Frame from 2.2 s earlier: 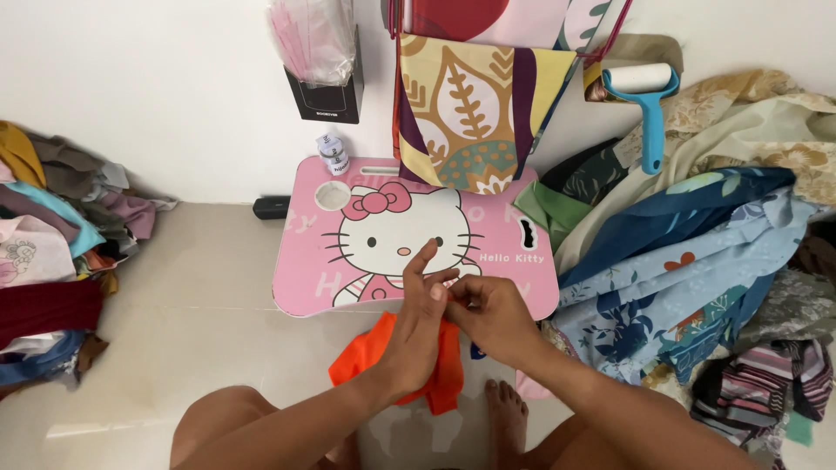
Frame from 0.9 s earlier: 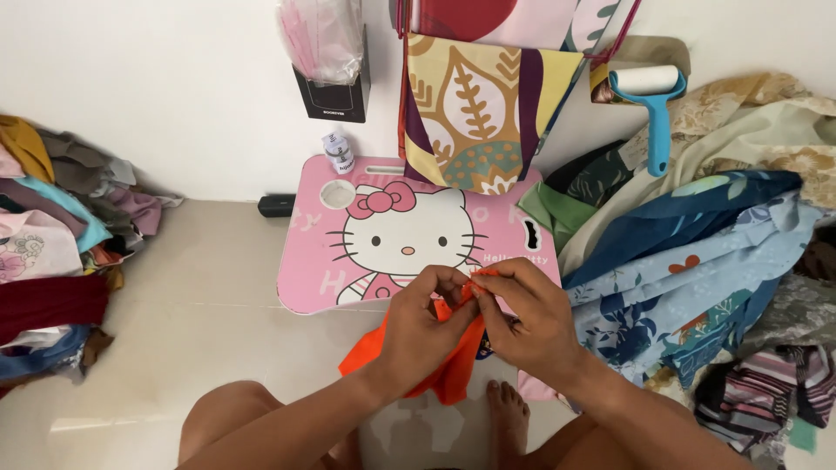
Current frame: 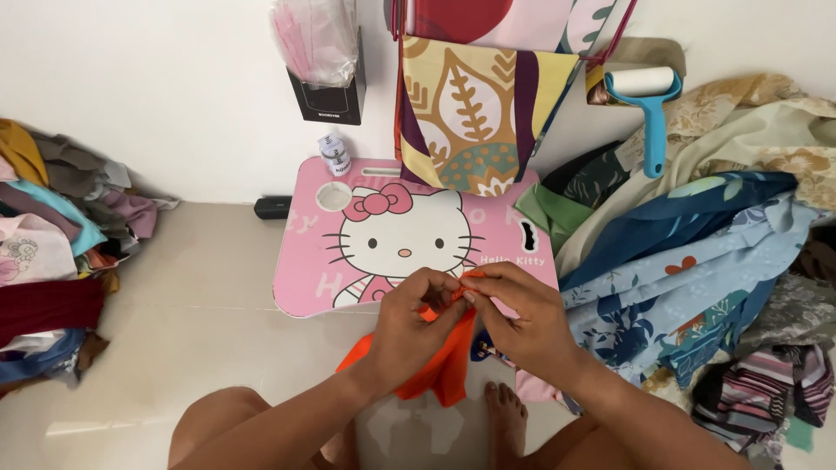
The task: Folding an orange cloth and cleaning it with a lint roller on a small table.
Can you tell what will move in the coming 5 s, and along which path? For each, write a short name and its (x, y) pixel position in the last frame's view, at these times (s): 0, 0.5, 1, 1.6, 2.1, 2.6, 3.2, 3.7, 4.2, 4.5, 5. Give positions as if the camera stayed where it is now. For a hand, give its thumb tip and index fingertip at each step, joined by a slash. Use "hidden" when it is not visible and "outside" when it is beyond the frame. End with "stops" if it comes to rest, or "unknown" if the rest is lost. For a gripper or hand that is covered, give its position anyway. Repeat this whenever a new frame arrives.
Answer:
orange cloth: (444, 362) (437, 371) (438, 368) (439, 365) (431, 375) (422, 379) (497, 329) (503, 301) (465, 288) (452, 290) (426, 293)
left hand: (466, 301)/(462, 292) (472, 315)/(458, 314) (467, 308)/(459, 309) (462, 303)/(465, 300) (462, 307)/(463, 303) (431, 330)/(461, 321) (384, 297)/(399, 282) (316, 275)/(332, 275) (253, 255)/(264, 243) (234, 245)/(247, 231) (205, 227)/(213, 220)
right hand: (468, 294)/(461, 282) (470, 295)/(460, 285) (473, 299)/(462, 287) (476, 295)/(464, 282) (473, 306)/(461, 297) (487, 328)/(478, 323) (700, 279)/(702, 271) (729, 228)/(735, 222) (693, 228)/(697, 214) (684, 224)/(695, 204) (665, 233)/(666, 224)

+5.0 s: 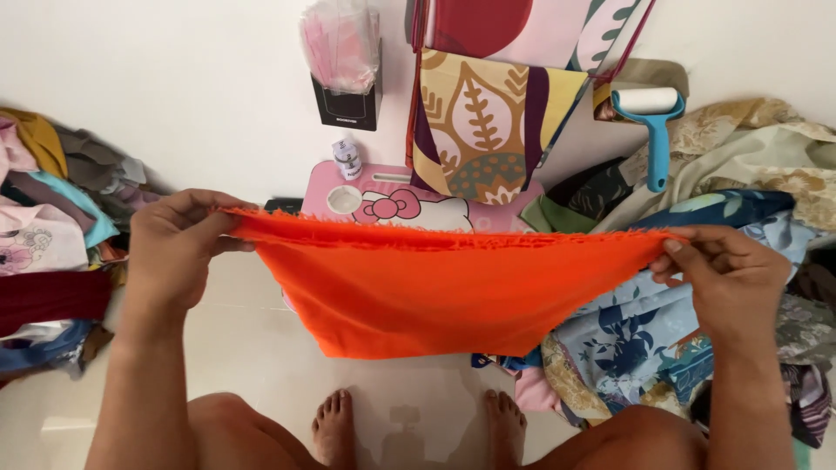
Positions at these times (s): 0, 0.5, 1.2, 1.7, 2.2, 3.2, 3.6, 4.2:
orange cloth: (441, 289) (437, 286) (445, 283) (442, 284) (450, 278) (419, 310) (422, 268) (437, 241)
left hand: (235, 217)/(242, 210) (221, 215)/(237, 202) (247, 219)/(250, 218) (251, 217)/(245, 222) (192, 240)/(174, 216) (313, 252)/(310, 242) (320, 211)/(319, 201) (279, 187)/(278, 186)
right hand: (670, 240)/(670, 231) (644, 246)/(648, 226) (670, 238)/(666, 236) (664, 240)/(659, 238) (719, 260)/(738, 227) (534, 258)/(540, 255) (522, 217)/(525, 211) (620, 224)/(628, 230)

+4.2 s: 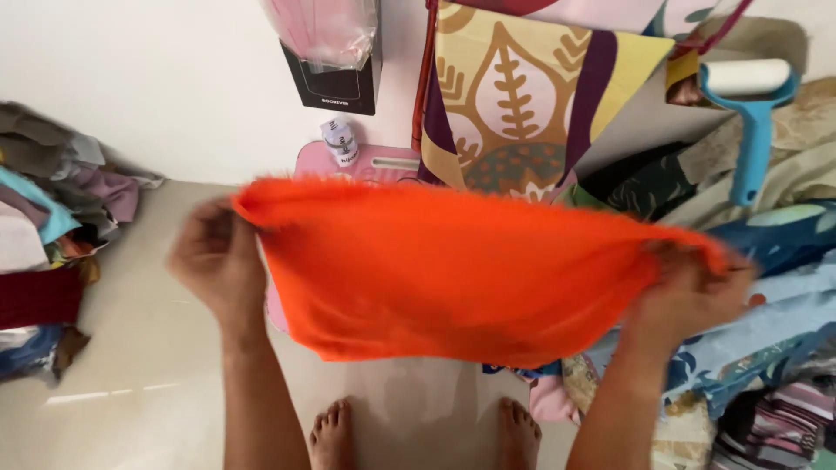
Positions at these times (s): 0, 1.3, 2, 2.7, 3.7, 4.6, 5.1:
orange cloth: (455, 275) (443, 323) (438, 269) (440, 297) (439, 288) (434, 277) (434, 277)
left hand: (243, 206)/(241, 206) (305, 221)/(301, 209) (317, 178)/(317, 172) (298, 285)/(301, 282) (368, 245)/(349, 220) (300, 241)/(274, 233) (265, 323)/(283, 309)
right hand: (690, 249)/(706, 263) (584, 228)/(593, 226) (565, 192)/(571, 189) (581, 317)/(574, 313) (502, 257)/(516, 236) (522, 255)/(553, 238) (574, 325)/(564, 332)

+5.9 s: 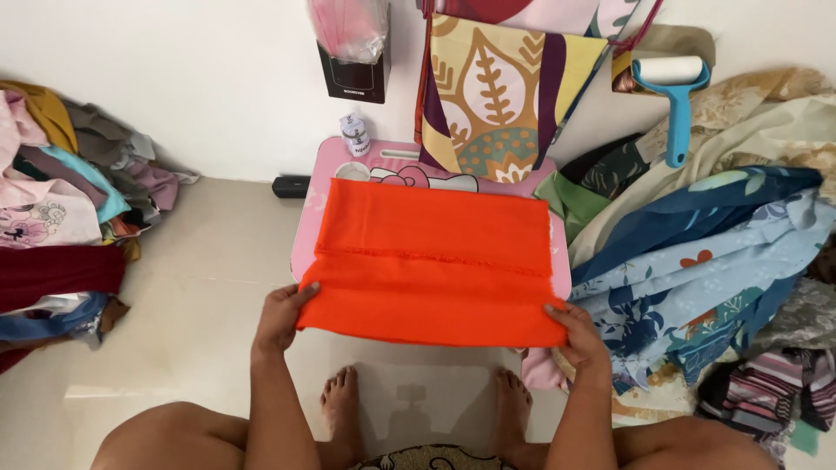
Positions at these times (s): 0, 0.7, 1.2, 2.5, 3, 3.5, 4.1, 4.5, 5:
orange cloth: (434, 265) (437, 240) (431, 251) stops
blue lint roller: (675, 89) (675, 89) (675, 89) (675, 89) (675, 89) (675, 89) (667, 86) (679, 81) (477, 181)
left hand: (318, 285)/(317, 290) (288, 238)/(286, 238) (308, 297)/(292, 295) (369, 241)/(336, 225) (368, 242)/(336, 227) (357, 251)/(338, 222) (382, 244)/(368, 212) (369, 220)/(355, 197) (326, 221)/(313, 212)
right hand: (540, 304)/(538, 300) (574, 258)/(586, 258) (549, 305)/(558, 310) (492, 248)/(514, 231) (509, 252)/(535, 237) (559, 252)/(578, 240) (656, 128)/(683, 125) (675, 114)/(682, 121) (502, 190)/(505, 178)

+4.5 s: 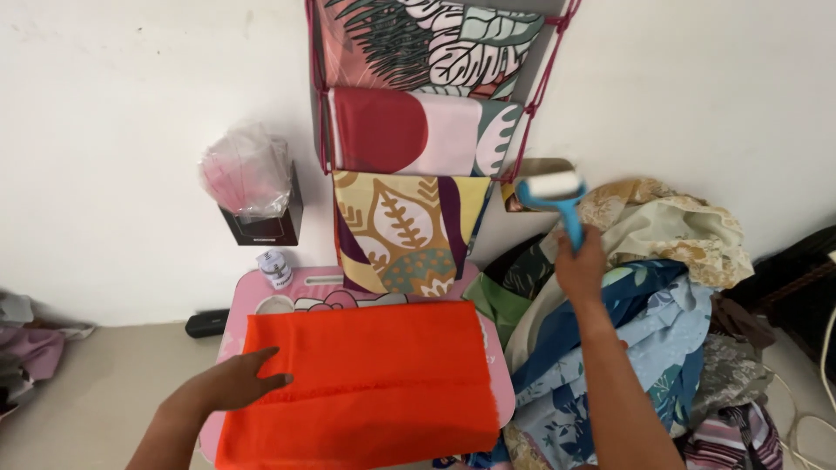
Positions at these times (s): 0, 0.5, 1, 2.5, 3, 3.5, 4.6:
blue lint roller: (559, 202) (403, 311) (273, 334) (451, 340) (403, 324) (454, 327) (290, 333)
left hand: (291, 377)/(276, 347) (244, 378)/(230, 365) (217, 372)/(204, 361) (240, 390)/(237, 356) (283, 388)/(277, 377) (263, 391)/(258, 377) (248, 325)/(209, 291)
right hand: (563, 232)/(570, 236) (427, 319)/(429, 306) (288, 339)/(294, 327) (469, 343)/(467, 331) (423, 328)/(417, 315) (472, 329)/(470, 318) (307, 335)/(299, 320)

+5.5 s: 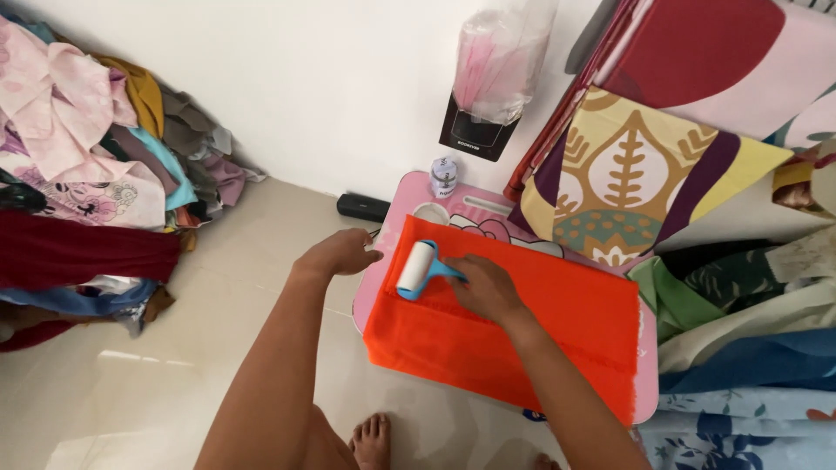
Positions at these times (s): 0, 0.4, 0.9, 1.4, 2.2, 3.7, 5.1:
blue lint roller: (428, 269) (436, 266) (412, 267) (446, 248) (638, 304) (643, 305) (456, 272)
left hand: (380, 255)/(367, 245) (379, 253)/(369, 246) (387, 258)/(377, 251) (409, 279)/(414, 275) (400, 281)/(396, 276) (415, 308)/(397, 294) (383, 274)/(370, 265)
right hand: (449, 282)/(443, 265) (457, 276)/(450, 260) (431, 277)/(425, 262) (464, 260)/(457, 244) (673, 311)/(661, 293) (676, 314)/(662, 298) (479, 288)/(473, 268)

